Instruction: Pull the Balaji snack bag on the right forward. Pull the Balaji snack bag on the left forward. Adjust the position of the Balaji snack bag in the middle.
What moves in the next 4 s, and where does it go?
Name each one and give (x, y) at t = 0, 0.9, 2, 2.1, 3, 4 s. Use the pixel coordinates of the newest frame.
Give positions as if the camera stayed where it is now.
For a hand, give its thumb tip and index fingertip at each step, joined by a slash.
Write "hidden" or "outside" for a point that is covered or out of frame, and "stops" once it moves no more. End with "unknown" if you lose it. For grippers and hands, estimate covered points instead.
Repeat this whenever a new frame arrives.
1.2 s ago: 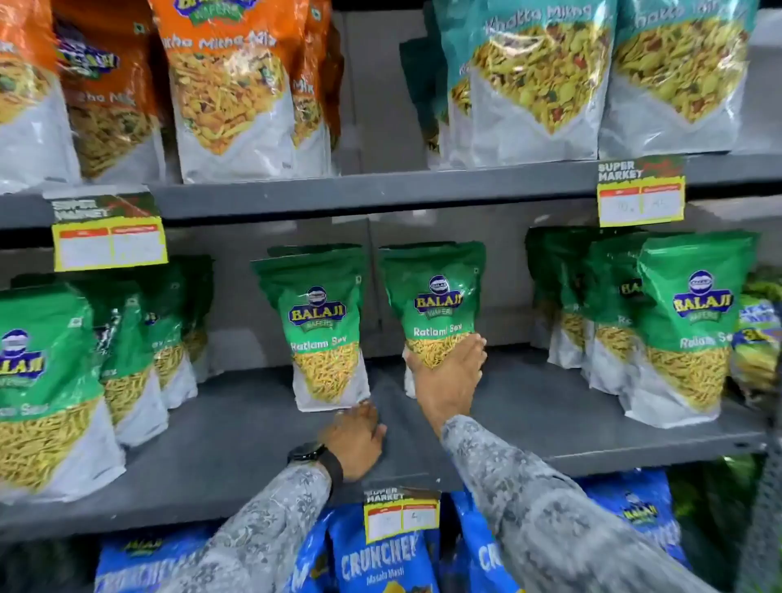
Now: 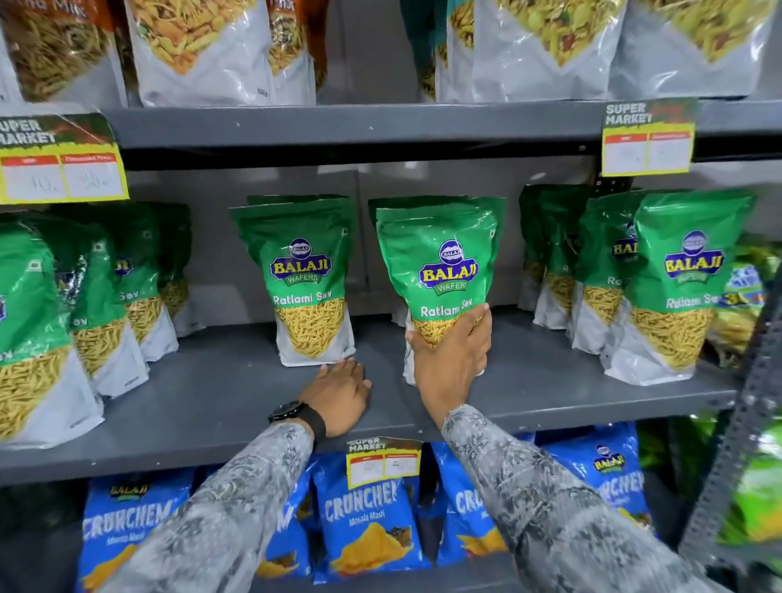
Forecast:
green Balaji Ratlami Sev bag: (444, 291) (459, 299) stops
green Balaji Ratlami Sev bag: (303, 281) (303, 281) (297, 277) (296, 279) (271, 312) (254, 325)
left hand: (366, 380)/(360, 367) (366, 378)/(362, 366) (237, 371)/(238, 361) (238, 371)/(238, 360) (238, 374)/(238, 371) (238, 375)/(235, 371)
right hand: (411, 333)/(488, 310) (415, 346)/(508, 321) (255, 310)/(350, 293) (256, 313)/(347, 296) (240, 360)/(338, 326) (228, 398)/(347, 341)

